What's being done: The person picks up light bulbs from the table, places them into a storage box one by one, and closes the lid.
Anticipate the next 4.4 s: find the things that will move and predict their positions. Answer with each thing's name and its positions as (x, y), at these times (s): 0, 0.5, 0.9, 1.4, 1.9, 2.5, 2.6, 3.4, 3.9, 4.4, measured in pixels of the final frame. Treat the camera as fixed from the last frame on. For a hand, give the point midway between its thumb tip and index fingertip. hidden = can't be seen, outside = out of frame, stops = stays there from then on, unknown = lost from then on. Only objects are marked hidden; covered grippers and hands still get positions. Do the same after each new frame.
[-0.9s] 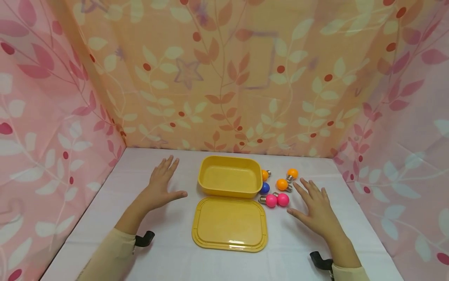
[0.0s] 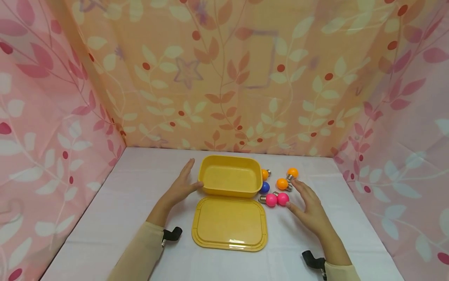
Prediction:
pink light bulb: (282, 199) (282, 199) (282, 199) (282, 199) (282, 200) (285, 198) (286, 197) (283, 177) (259, 172) (244, 166)
right hand: (288, 194) (288, 195) (289, 196) (286, 198) (285, 198) (288, 199) (290, 198) (285, 179) (261, 172) (245, 165)

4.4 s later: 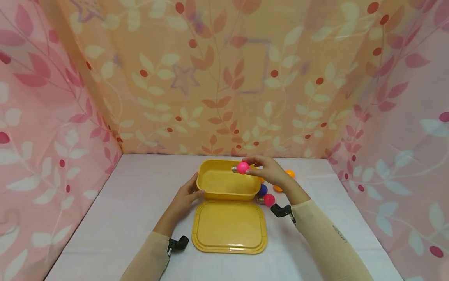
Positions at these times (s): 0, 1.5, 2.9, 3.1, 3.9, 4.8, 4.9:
pink light bulb: (242, 168) (213, 169) (218, 172) stops
right hand: (243, 167) (212, 169) (234, 179) (241, 185) (264, 197) (274, 198) (274, 199)

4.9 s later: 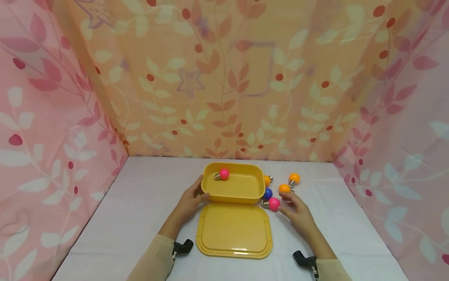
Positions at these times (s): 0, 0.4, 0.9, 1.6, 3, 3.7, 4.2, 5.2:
pink light bulb: (273, 204) (273, 204) (272, 203) (274, 203) (254, 174) (227, 172) (220, 178) (225, 184)
right hand: (279, 202) (276, 204) (276, 205) (277, 203) (256, 174) (229, 171) (221, 178) (226, 183)

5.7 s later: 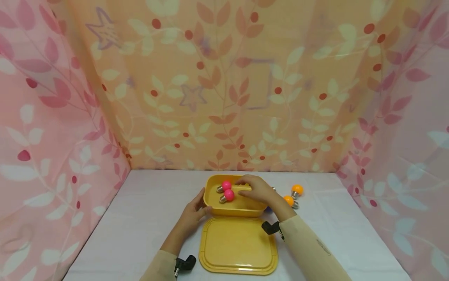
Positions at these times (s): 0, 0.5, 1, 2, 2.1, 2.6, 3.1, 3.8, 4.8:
orange light bulb: (290, 202) (290, 202) (290, 202) (290, 202) (290, 202) (290, 202) (290, 199) (289, 199) (290, 192)
right hand: (236, 190) (248, 197) (258, 205) (283, 194) (287, 192) (295, 198) (294, 202) (295, 204) (295, 197)

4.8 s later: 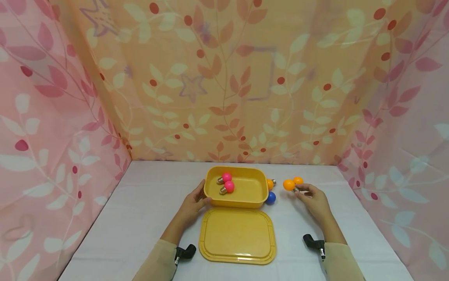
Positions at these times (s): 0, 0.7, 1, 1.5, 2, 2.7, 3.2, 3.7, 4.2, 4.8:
orange light bulb: (290, 186) (282, 181) (274, 182) (260, 179) (249, 171) (239, 173) (237, 177) (240, 182) (249, 181) (250, 180)
right hand: (296, 191) (288, 185) (281, 187) (265, 182) (253, 171) (243, 173) (242, 175) (240, 178) (244, 174) (249, 169)

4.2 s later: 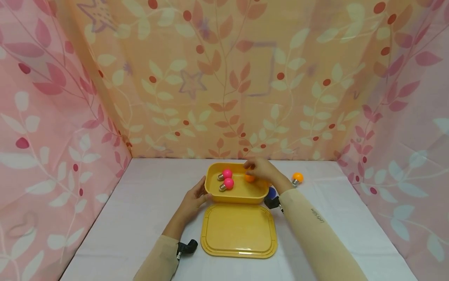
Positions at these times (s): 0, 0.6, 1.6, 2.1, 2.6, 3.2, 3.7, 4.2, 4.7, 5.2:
right hand: (244, 171) (249, 166) (264, 184) (270, 188) (273, 189) (274, 193) (273, 196) (272, 194) (273, 193) (280, 187)

